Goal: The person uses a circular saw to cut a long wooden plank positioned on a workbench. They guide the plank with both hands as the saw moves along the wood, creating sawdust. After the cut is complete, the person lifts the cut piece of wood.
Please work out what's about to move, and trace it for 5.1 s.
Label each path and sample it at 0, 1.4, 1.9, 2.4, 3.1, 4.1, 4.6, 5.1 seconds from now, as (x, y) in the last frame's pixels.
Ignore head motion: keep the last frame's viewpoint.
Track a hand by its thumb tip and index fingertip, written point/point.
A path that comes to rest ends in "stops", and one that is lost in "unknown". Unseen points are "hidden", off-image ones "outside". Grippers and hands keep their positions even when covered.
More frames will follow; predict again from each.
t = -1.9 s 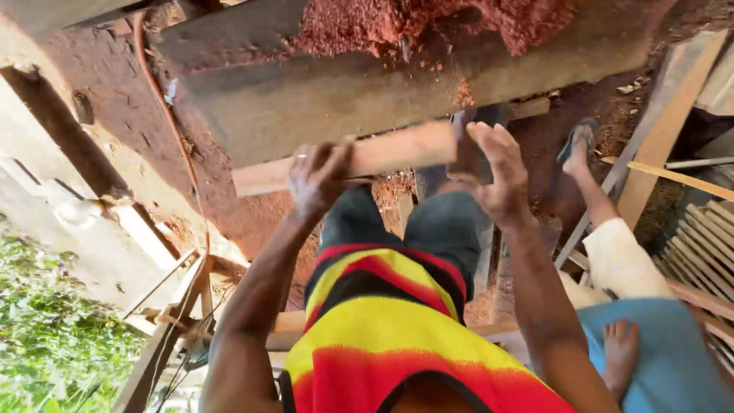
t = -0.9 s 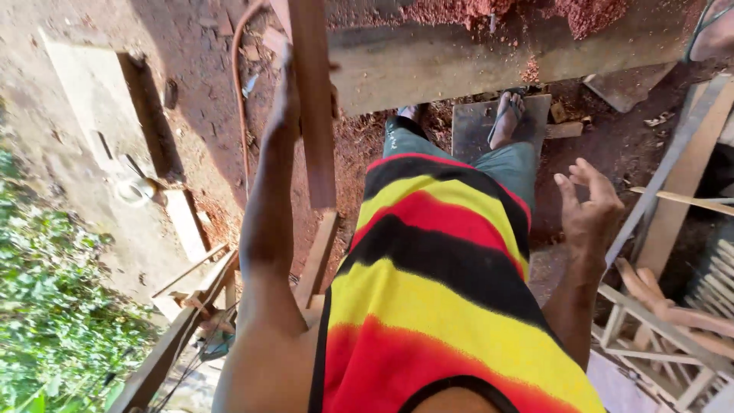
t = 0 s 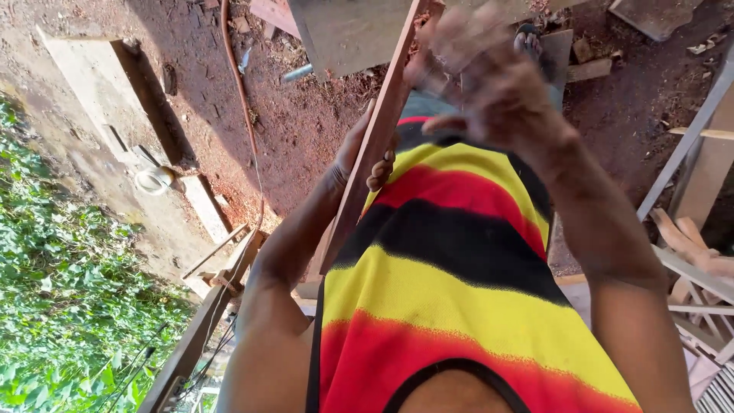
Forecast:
reddish-brown wooden plank: (378, 132) hidden hidden hidden outside (589, 41) outside outside
right hand: (424, 136)/(406, 66) (674, 219)/(653, 239) (683, 205)/(657, 233) (634, 194)/(633, 143) (613, 7)/outside (599, 59)/(602, 33) (583, 9)/outside outside

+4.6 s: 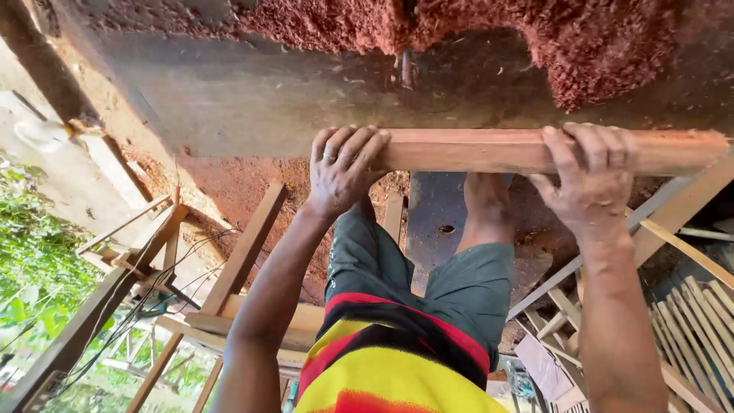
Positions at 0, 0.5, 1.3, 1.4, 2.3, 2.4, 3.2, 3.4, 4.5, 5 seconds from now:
reddish-brown wooden plank: (533, 151) (519, 127) (500, 125) (511, 127) (505, 108) (503, 108) (508, 110) (509, 106) (506, 96) (500, 91)
left hand: (400, 160)/(384, 133) (381, 144)/(371, 104) (350, 131)/(361, 101) (365, 144)/(361, 100) (356, 124)/(357, 92) (375, 142)/(355, 90) (371, 131)/(357, 86) (372, 134)/(356, 84) (362, 116)/(358, 93) (366, 117)/(365, 90)
right hand: (525, 161)/(553, 127) (515, 142)/(558, 105) (494, 151)/(554, 102) (493, 145)/(554, 104) (492, 131)/(556, 90) (503, 142)/(557, 90) (523, 144)/(568, 90) (525, 143)/(568, 89) (531, 106)/(566, 77) (523, 81)/(574, 74)

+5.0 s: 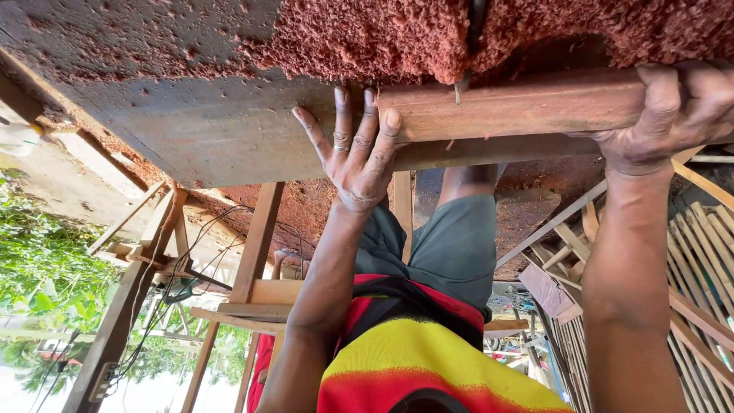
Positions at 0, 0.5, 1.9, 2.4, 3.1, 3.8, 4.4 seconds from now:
reddish-brown wooden plank: (562, 103) (566, 95) (554, 120) (549, 120) (549, 112) (564, 98) (563, 127)
left hand: (398, 141)/(396, 114) (394, 137)/(398, 105) (401, 157)/(380, 113) (398, 152)/(379, 114) (398, 145)/(381, 109) (404, 134)/(374, 91) (408, 158)/(385, 113)
right hand: (584, 78)/(652, 70) (598, 72)/(659, 56) (539, 156)/(636, 91) (535, 145)/(635, 99) (550, 153)/(646, 85) (554, 138)/(656, 71) (570, 167)/(639, 93)

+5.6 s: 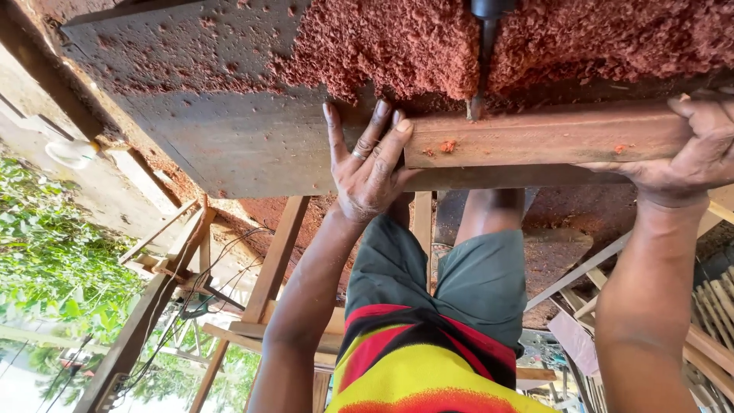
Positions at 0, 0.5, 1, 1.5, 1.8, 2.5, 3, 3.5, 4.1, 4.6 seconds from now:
reddish-brown wooden plank: (585, 134) (616, 118) (599, 139) (596, 133) (598, 133) (594, 126) (601, 122) (607, 121) (596, 116) (605, 135)
left hand: (427, 169)/(408, 125) (429, 152)/(397, 108) (431, 175)/(406, 138) (433, 179)/(408, 140) (434, 176)/(409, 137) (431, 173)/(408, 132) (424, 165)/(407, 124) (421, 163)/(407, 117) (424, 155)/(397, 100) (422, 165)/(403, 115)
right hand: (584, 181)/(680, 105) (593, 156)/(689, 82) (579, 172)/(678, 104) (594, 173)/(683, 92) (583, 168)/(683, 93) (595, 162)/(694, 81) (594, 166)/(694, 88) (606, 170)/(695, 93) (591, 147)/(703, 77) (580, 167)/(688, 97)

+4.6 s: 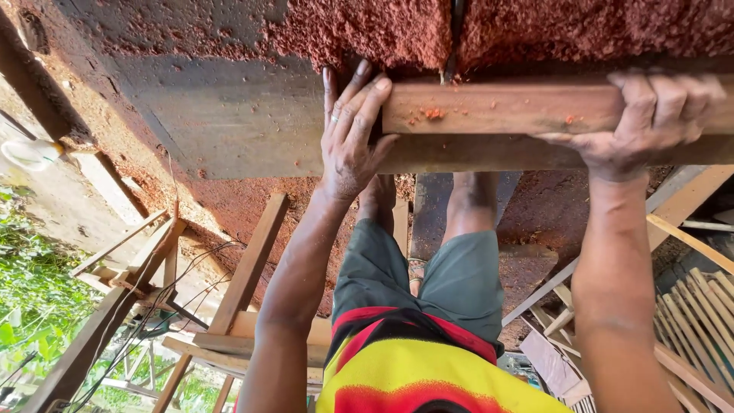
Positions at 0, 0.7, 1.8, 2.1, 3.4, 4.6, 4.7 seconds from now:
reddish-brown wooden plank: (560, 106) (545, 114) (548, 109) (546, 107) (550, 97) (544, 134) (545, 131)
left hand: (400, 134)/(383, 84) (405, 147)/(391, 103) (408, 144)/(393, 100) (397, 142)/(392, 100) (396, 127)/(389, 88) (411, 160)/(390, 112) (408, 159)/(393, 111)
right hand: (540, 142)/(626, 81) (534, 159)/(616, 95) (540, 147)/(621, 96) (538, 148)/(620, 94) (549, 141)/(630, 87) (533, 167)/(608, 111) (536, 163)/(610, 111)

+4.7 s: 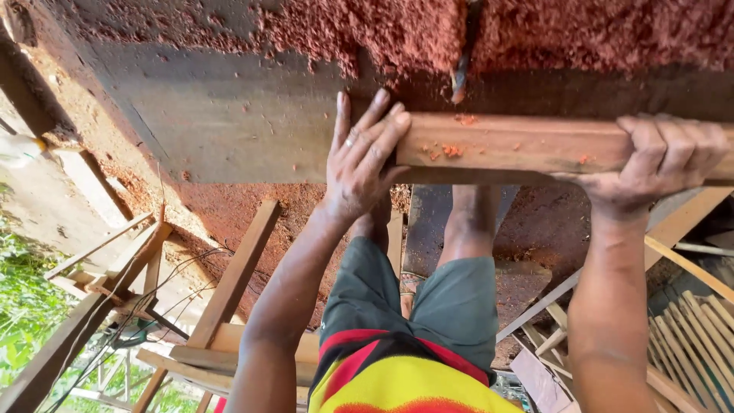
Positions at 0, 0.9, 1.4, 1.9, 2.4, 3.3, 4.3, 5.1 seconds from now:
reddish-brown wooden plank: (565, 145) (562, 127) (583, 103) (572, 125) (568, 123) (566, 119) (574, 112) (558, 107)
left hand: (416, 169)/(402, 117) (404, 149)/(402, 109) (414, 134)/(396, 87) (422, 161)/(404, 112) (416, 164)/(400, 112) (410, 149)/(402, 106) (415, 143)/(404, 101) (419, 130)/(403, 78)
right hand: (552, 179)/(631, 126) (569, 170)/(634, 119) (585, 158)/(652, 84) (596, 173)/(646, 108) (580, 168)/(645, 110) (587, 169)/(647, 107) (569, 162)/(652, 109) (567, 150)/(652, 82)

